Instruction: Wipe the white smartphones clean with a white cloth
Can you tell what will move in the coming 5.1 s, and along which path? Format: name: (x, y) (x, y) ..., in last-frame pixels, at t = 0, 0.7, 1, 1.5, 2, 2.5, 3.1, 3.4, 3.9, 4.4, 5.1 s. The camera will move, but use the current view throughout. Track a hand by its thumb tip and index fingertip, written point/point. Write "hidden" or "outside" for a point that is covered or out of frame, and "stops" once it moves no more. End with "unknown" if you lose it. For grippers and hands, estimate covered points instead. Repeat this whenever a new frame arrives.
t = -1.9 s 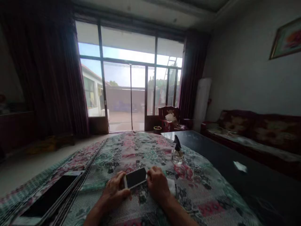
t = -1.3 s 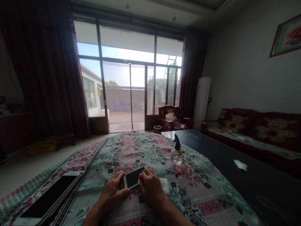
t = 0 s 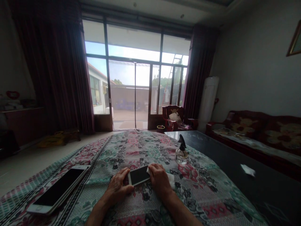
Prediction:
small white wiping cloth: (148, 170) (144, 170) (147, 169) (141, 171) (142, 172) (148, 168) (137, 182) (138, 177) (132, 177) (135, 173) (146, 176)
right hand: (150, 169)/(147, 169) (148, 172)/(143, 172) (151, 171)/(146, 169) (145, 175)/(139, 174) (145, 177)/(139, 175) (153, 172)/(146, 169) (142, 186)/(137, 186) (142, 180)/(138, 181) (138, 185)/(130, 184) (139, 183)/(129, 177) (149, 178)/(145, 178)

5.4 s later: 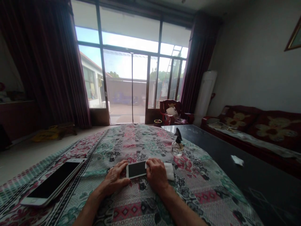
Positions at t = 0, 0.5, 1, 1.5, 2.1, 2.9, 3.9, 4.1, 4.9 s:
small white wiping cloth: (146, 165) (139, 167) (132, 171) hidden hidden (146, 169) (141, 172) (140, 165) (138, 160)
left hand: (128, 180)/(131, 164) (129, 180)/(131, 165) (129, 180)/(130, 165) (129, 179)/(131, 165) (127, 174)/(130, 161) (124, 166)/(124, 163) (134, 186)/(130, 161) stops
right hand: (149, 167)/(145, 165) (139, 175)/(138, 175) (133, 173)/(131, 177) (151, 168)/(148, 168) (145, 171)/(142, 171) (148, 166)/(145, 168) (142, 174)/(139, 175) (141, 164)/(139, 168) (139, 160)/(137, 162)

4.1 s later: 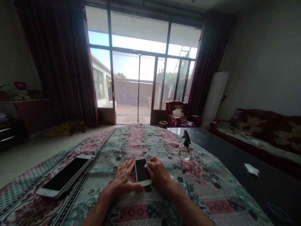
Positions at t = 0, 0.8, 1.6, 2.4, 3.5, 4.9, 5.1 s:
small white wiping cloth: (146, 166) (144, 161) (145, 162) (149, 174) (146, 166) hidden hidden
left hand: (140, 186)/(135, 161) (140, 187)/(135, 162) (141, 187)/(135, 161) (140, 188)/(136, 161) (139, 188)/(135, 162) (133, 178)/(136, 163) (132, 174)/(137, 163)
right hand: (147, 165)/(146, 169) (145, 160)/(143, 163) (146, 163)/(144, 164) (154, 174)/(150, 175) (148, 167)/(145, 170) (148, 186)/(143, 189) (144, 187)/(140, 190)

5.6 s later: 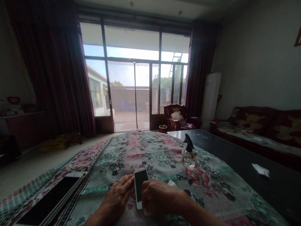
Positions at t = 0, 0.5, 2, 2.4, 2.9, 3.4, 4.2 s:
small white wiping cloth: hidden hidden (149, 177) (148, 173) (148, 186) (144, 175) (141, 176)
left hand: (131, 188)/(137, 177) (132, 189)/(137, 177) (132, 199)/(134, 176) (131, 202)/(133, 181) (133, 202)/(134, 181) (134, 202)/(134, 183) (130, 204)/(132, 180)
right hand: (148, 208)/(144, 211) (159, 191)/(154, 196) (150, 180)/(149, 178) (149, 172)/(149, 177) (150, 186)/(149, 188) (145, 175)/(145, 181) (142, 175)/(142, 181)

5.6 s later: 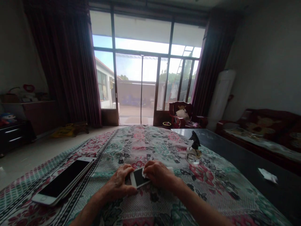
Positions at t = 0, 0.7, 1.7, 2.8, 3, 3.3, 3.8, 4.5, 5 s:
small white wiping cloth: (143, 173) (137, 177) (153, 166) (150, 165) (149, 165) (137, 175) (148, 167) (151, 165) (149, 173)
right hand: (148, 174)/(143, 176) (140, 180)/(136, 183) (155, 168)/(151, 171) (152, 166)/(149, 170) (151, 165)/(149, 169) (140, 175)/(138, 180) (149, 167)/(147, 171) (153, 165)/(150, 168) (152, 175)/(147, 177)

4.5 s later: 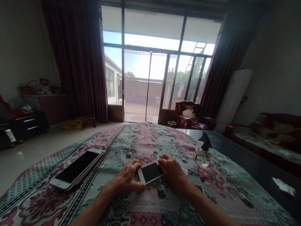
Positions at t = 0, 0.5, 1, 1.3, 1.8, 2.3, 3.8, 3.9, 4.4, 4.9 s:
small white smartphone: (151, 173) (151, 173) (151, 173) (152, 172) (150, 172) (150, 173) (150, 173) (150, 173) (142, 172) (148, 172)
small white wiping cloth: (158, 163) (156, 170) (158, 164) (163, 174) (155, 162) (152, 170) (156, 168) (157, 168) (155, 171) (157, 169)
left hand: (142, 187)/(144, 170) (140, 186)/(144, 169) (139, 185)/(144, 168) (138, 184)/(143, 166) (139, 184)/(143, 167) (139, 185)/(143, 167) (140, 184)/(144, 169) (140, 183)/(144, 169) (129, 179)/(136, 160) (150, 185)/(153, 167)
right hand: (160, 163)/(156, 165) (159, 172)/(154, 174) (161, 165)/(157, 168) (167, 174)/(162, 178) (157, 163)/(154, 168) (155, 171)/(151, 176) (158, 170)/(153, 172) (160, 169)/(156, 170) (159, 172)/(154, 172) (160, 170)/(155, 170)

